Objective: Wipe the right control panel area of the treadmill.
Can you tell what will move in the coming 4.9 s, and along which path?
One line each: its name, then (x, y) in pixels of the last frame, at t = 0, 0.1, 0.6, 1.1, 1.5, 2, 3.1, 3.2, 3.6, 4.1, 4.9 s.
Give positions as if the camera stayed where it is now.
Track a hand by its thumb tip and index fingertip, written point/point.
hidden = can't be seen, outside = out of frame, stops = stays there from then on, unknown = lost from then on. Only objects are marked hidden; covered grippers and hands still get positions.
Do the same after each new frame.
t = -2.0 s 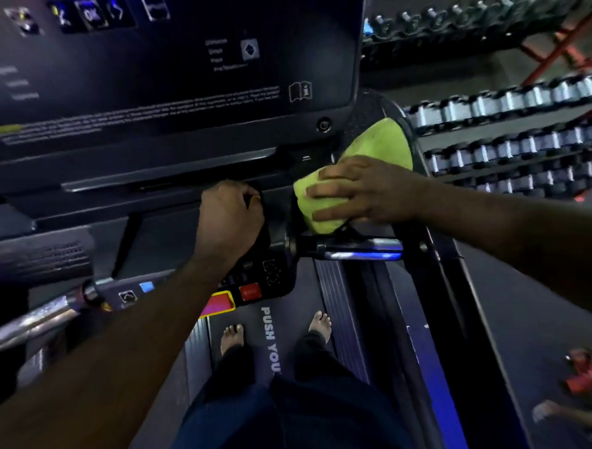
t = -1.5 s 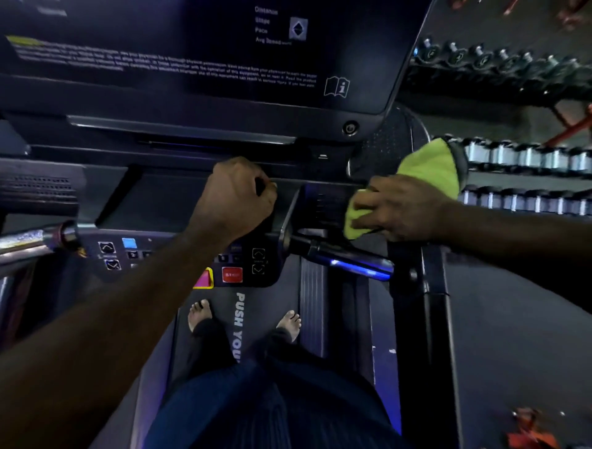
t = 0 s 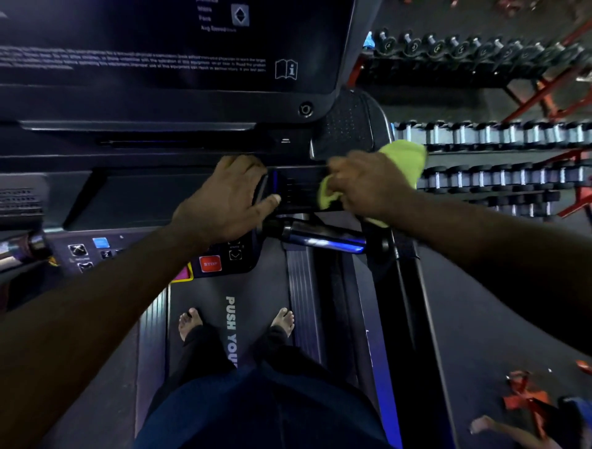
lime green cleaning cloth: (393, 167) (419, 172) (408, 194) (382, 197) (395, 231) (397, 231) (384, 209) (379, 183) (393, 191) (370, 113) (386, 161)
left hand: (278, 198)/(266, 174) (286, 210)/(274, 183) (296, 253)/(290, 207) (302, 244)/(310, 199) (315, 250)/(329, 203) (350, 260)/(342, 223) (378, 269)/(369, 238) (373, 265)/(366, 235) (353, 233)/(343, 185) (343, 245)/(353, 175) (342, 246)/(345, 192)
right hand: (347, 194)/(343, 193) (363, 195)/(357, 191) (343, 209)/(343, 195) (371, 191)/(374, 161) (377, 226)/(391, 190) (383, 221)/(402, 189) (399, 164)/(412, 162) (397, 145)/(411, 140) (389, 179)/(398, 152) (374, 96)/(355, 74) (381, 136)/(388, 106)

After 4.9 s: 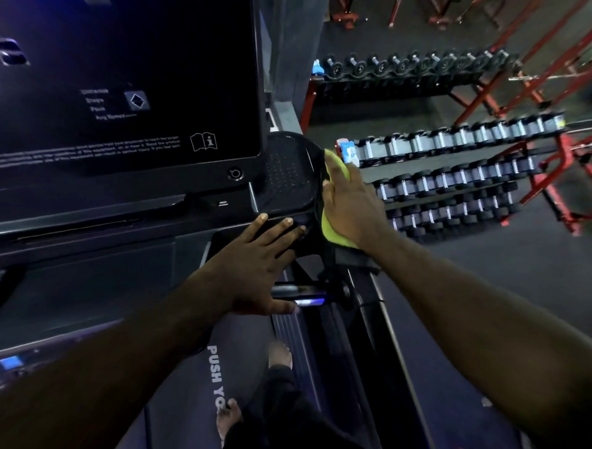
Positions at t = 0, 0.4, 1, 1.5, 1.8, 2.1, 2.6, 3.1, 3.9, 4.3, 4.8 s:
lime green cleaning cloth: (333, 204) (316, 158) (337, 204) (354, 211) (349, 229) (344, 175) (356, 243) (351, 234) (283, 202) (314, 158) (298, 166)
left hand: (299, 304)/(297, 241) (301, 303)/(302, 238) (299, 304)/(299, 242) (301, 303)/(298, 248) (301, 305)/(295, 251) (300, 304)/(297, 249) (300, 305)/(296, 251) (247, 319)/(244, 239) (251, 311)/(242, 235) (253, 305)/(240, 233) (255, 304)/(239, 229)
right hand: (323, 181)/(325, 150) (308, 127)/(305, 141) (330, 177)/(330, 155) (341, 182)/(335, 191) (336, 198)/(341, 170) (324, 134)/(315, 145) (334, 238)/(347, 202) (313, 239)/(324, 197) (268, 178)/(265, 161) (247, 172)/(246, 123) (260, 171)/(254, 136)

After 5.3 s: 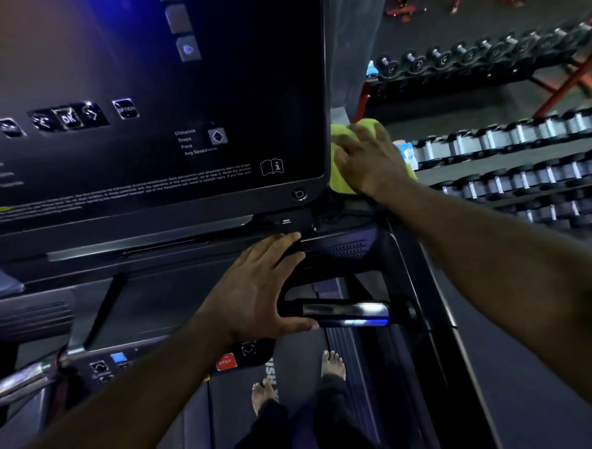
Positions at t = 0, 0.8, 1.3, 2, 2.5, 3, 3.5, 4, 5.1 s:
lime green cleaning cloth: (361, 157) (363, 185) (364, 189) (364, 167) (370, 172) (358, 245) (388, 334) (384, 280) (413, 233)
left hand: (317, 322)/(302, 246) (319, 323)/(305, 249) (320, 325)/(302, 251) (317, 325)/(297, 253) (320, 331)/(299, 255) (319, 336)/(299, 259) (332, 298)/(324, 256) (421, 251)/(380, 222) (371, 208)/(363, 212)
right hand: (336, 154)/(334, 141) (352, 200)/(337, 180) (350, 195)/(336, 176) (312, 188)/(309, 146) (316, 187)/(310, 149) (341, 248)/(321, 224) (400, 285)/(387, 260) (412, 252)/(415, 221) (453, 231)/(475, 199)

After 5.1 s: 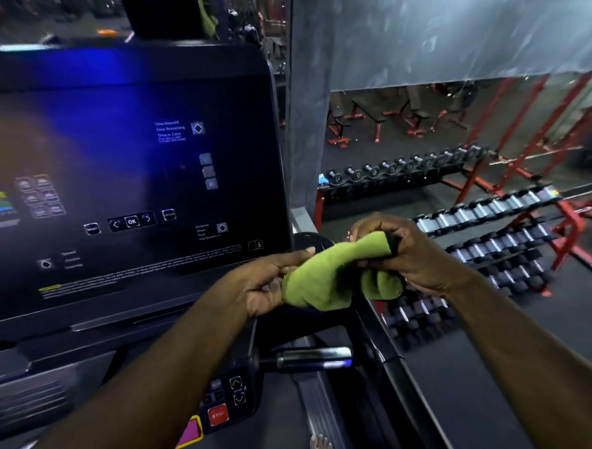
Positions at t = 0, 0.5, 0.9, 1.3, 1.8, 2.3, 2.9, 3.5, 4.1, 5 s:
lime green cleaning cloth: (340, 270) (327, 310) (288, 290) (294, 294) (349, 265) (362, 292) (341, 269) (332, 269) (297, 251) (313, 251)
left hand: (316, 259)/(316, 267) (300, 275)/(279, 258) (298, 270)/(264, 235) (278, 246)/(249, 219) (295, 257)/(281, 225) (320, 268)/(317, 262) (334, 246)/(339, 243) (310, 275)/(302, 288) (282, 336)/(276, 295) (277, 331)/(274, 296)
right hand: (356, 263)/(360, 246) (366, 328)/(372, 304) (381, 316)/(357, 301) (355, 275)/(343, 256) (382, 263)/(411, 227) (393, 288)/(397, 269) (353, 272)/(367, 266) (340, 298)/(340, 250) (284, 255)/(281, 223) (306, 256)/(303, 235)

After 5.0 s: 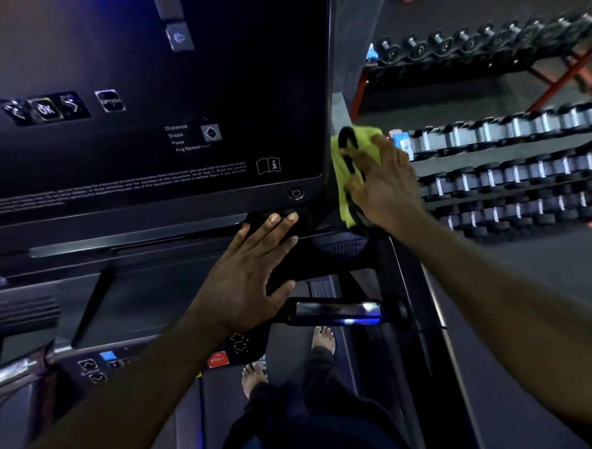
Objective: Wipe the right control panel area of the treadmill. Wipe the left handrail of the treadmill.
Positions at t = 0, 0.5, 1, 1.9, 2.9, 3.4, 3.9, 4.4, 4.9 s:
lime green cleaning cloth: (353, 171) (355, 204) (410, 211) (331, 244) (303, 287) (352, 275) (207, 293) (101, 310) (158, 295)
left hand: (292, 279)/(293, 232) (293, 280)/(293, 235) (293, 281)/(295, 236) (266, 321)/(245, 270) (265, 356)/(239, 266) (263, 349)/(243, 262) (188, 354)/(158, 301) (123, 386)/(69, 343) (108, 393)/(80, 341)
right hand: (342, 178)/(343, 145) (358, 225)/(344, 193) (404, 196)/(396, 195) (351, 266)/(320, 261) (286, 292)/(266, 269) (346, 296)/(344, 277) (192, 310)/(186, 248) (101, 327)/(54, 302) (167, 305)/(123, 277)

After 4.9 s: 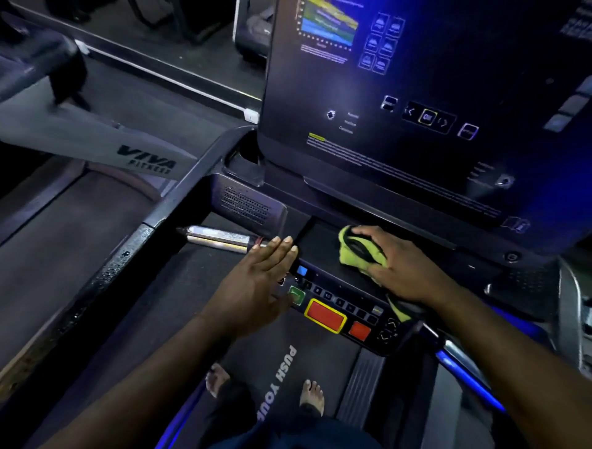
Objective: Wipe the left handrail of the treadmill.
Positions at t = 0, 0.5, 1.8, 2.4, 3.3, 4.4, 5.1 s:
lime green cleaning cloth: (364, 256) (275, 221) (208, 233) (236, 242) (195, 235) (191, 229) (229, 236)
left hand: (294, 294)/(292, 249) (208, 265)/(213, 250) (138, 235)/(131, 224) (118, 257)/(114, 241) (133, 281)/(128, 266) (134, 274)/(130, 261) (122, 260)/(121, 243)
right hand: (363, 267)/(351, 230) (274, 233)/(264, 193) (194, 248)/(195, 199) (215, 252)/(222, 228) (192, 263)/(198, 208) (176, 247)/(188, 225) (221, 256)/(231, 228)

